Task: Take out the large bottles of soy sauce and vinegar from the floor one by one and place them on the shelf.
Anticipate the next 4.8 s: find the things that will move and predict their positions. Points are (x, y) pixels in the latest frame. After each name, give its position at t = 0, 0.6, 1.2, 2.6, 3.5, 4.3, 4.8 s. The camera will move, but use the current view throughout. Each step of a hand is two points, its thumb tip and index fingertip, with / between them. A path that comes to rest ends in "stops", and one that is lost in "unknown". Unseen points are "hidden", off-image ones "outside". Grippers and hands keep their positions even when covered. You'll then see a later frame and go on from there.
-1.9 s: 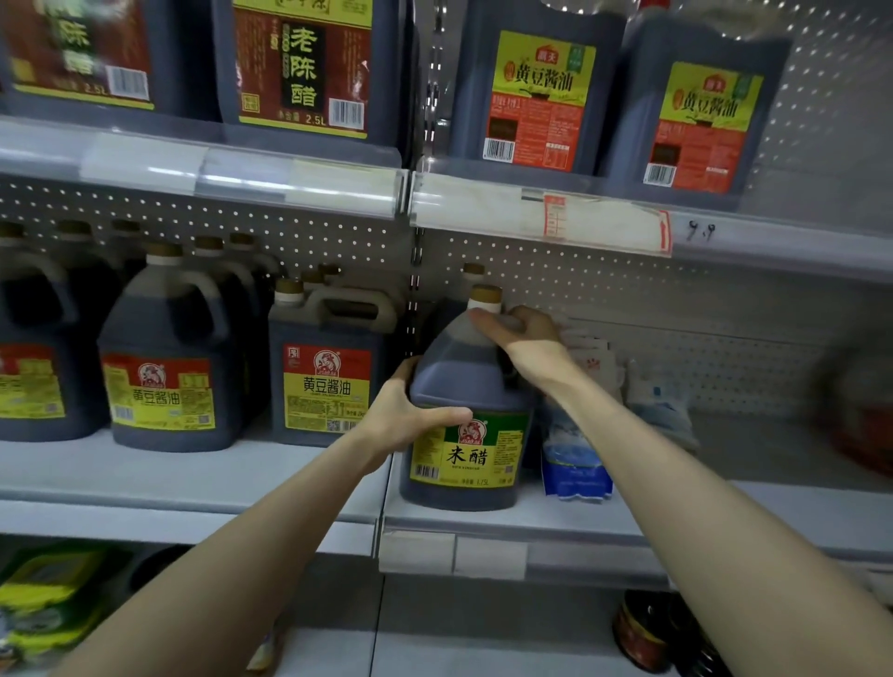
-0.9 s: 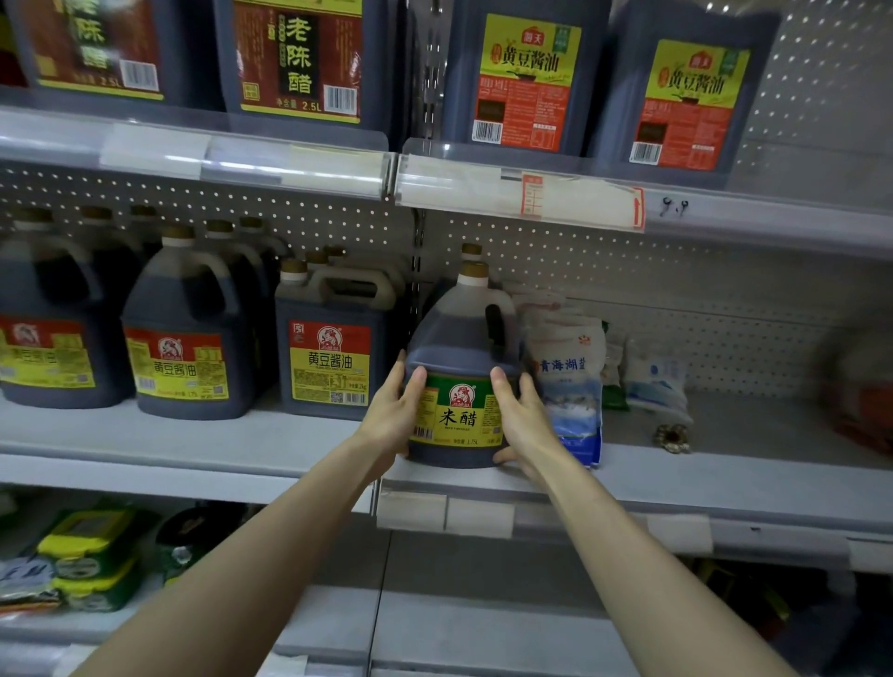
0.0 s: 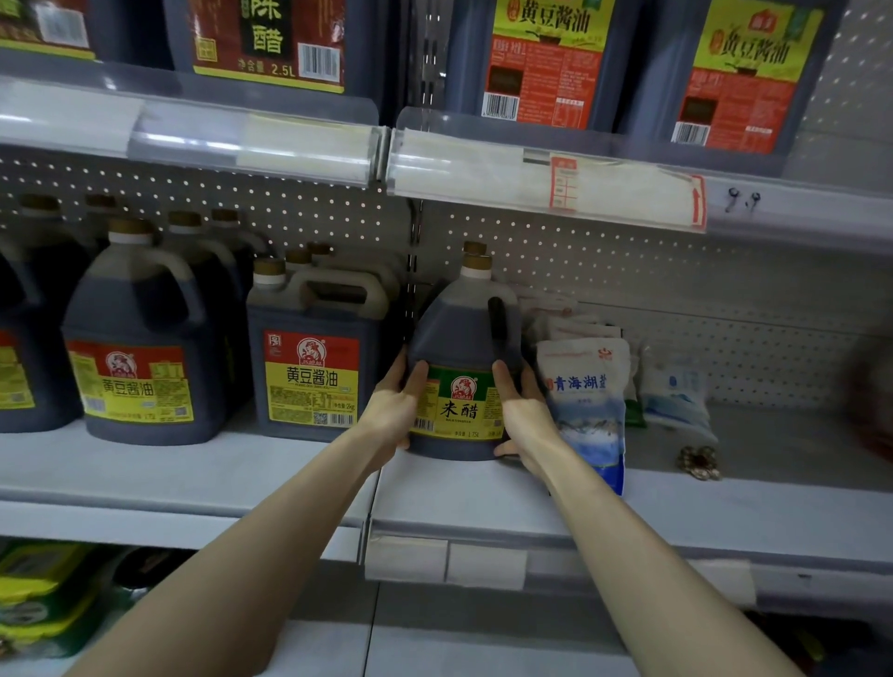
large rice vinegar jug with green and yellow label: (462, 367) (462, 363) (461, 363) (489, 431) stops
left hand: (423, 361)/(408, 341) (421, 355)/(408, 341) (423, 353)/(411, 341) outside outside outside outside
right hand: (494, 360)/(519, 358) (494, 356)/(517, 356) (494, 354)/(514, 352) outside outside outside outside

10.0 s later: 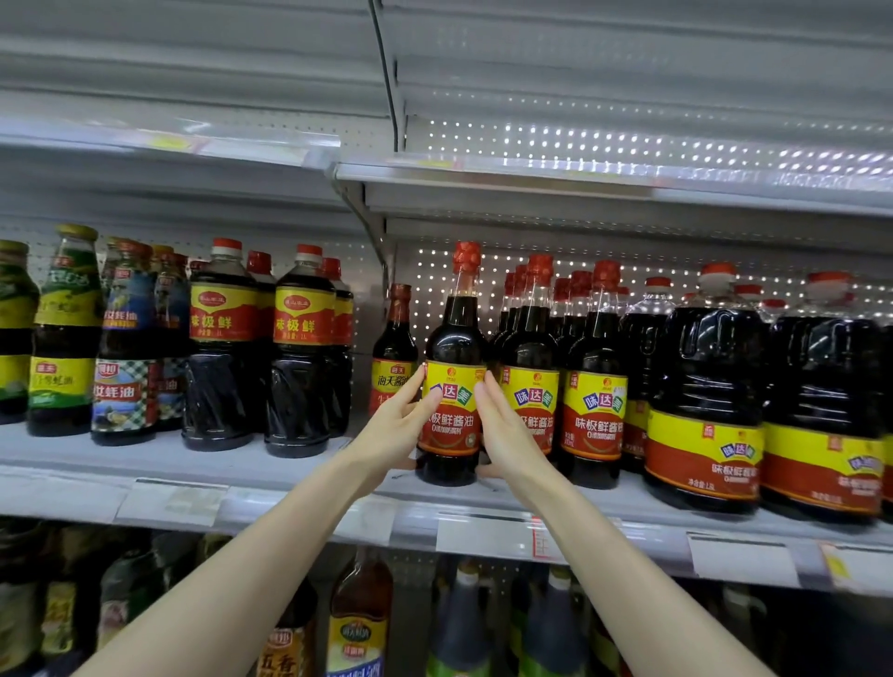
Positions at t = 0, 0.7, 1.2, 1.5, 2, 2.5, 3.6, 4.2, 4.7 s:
left hand: (443, 386)/(430, 356) (446, 380)/(431, 356) (446, 380)/(432, 357) (446, 383)/(430, 359) (448, 383)/(434, 359) (449, 381)/(432, 358) (539, 431)/(502, 376) outside outside
right hand: (477, 380)/(485, 364) (483, 372)/(490, 360) (484, 372)/(491, 359) (484, 371)/(490, 360) (486, 372)/(491, 361) (485, 370)/(492, 359) (592, 416)/(584, 395) outside outside

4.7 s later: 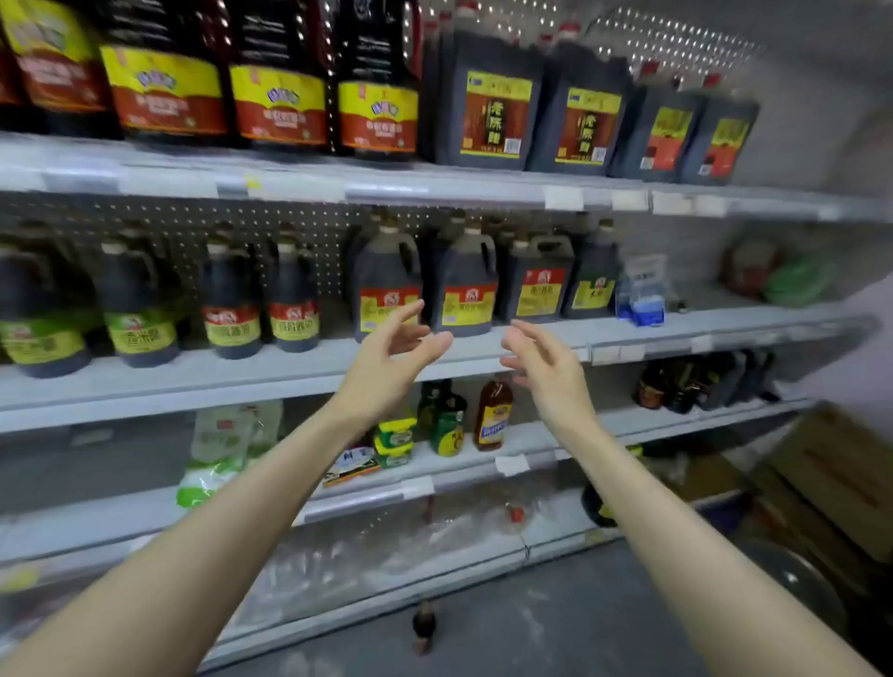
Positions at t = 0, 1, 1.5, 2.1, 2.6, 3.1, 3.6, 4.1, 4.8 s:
small soy sauce bottle with brown-red neck and gold top: (424, 625) (424, 625) (423, 630) (426, 633) (431, 524) (321, 320) outside outside outside
left hand: (452, 332)/(431, 300) (408, 578)/(400, 567) (398, 632)/(390, 624) (403, 628)/(395, 616) (427, 533)/(407, 511) (342, 367)/(322, 323) outside outside outside
right hand: (503, 324)/(503, 318) (438, 572)/(438, 575) (419, 626)/(424, 618) (423, 616)/(425, 621) (424, 482)/(435, 498) (302, 220)/(326, 262) outside outside outside

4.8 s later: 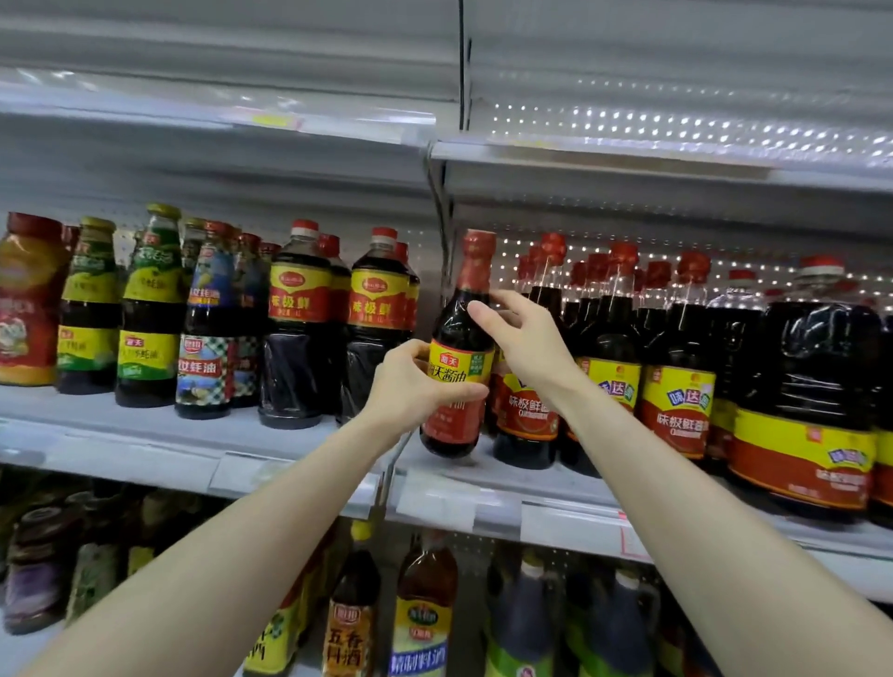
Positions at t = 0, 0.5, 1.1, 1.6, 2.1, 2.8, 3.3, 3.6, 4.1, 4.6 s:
small soy sauce bottle with brown-red neck and gold top: (460, 359) (451, 370) (452, 372) (448, 372) (451, 371) stops
left hand: (486, 389)/(451, 358) (474, 393)/(448, 374) (465, 390)/(440, 370) (440, 380)/(431, 352) (443, 373)/(438, 350) stops
right hand: (470, 298)/(468, 287) (464, 308)/(455, 306) (470, 311)/(471, 310) (471, 369)/(486, 351) stops

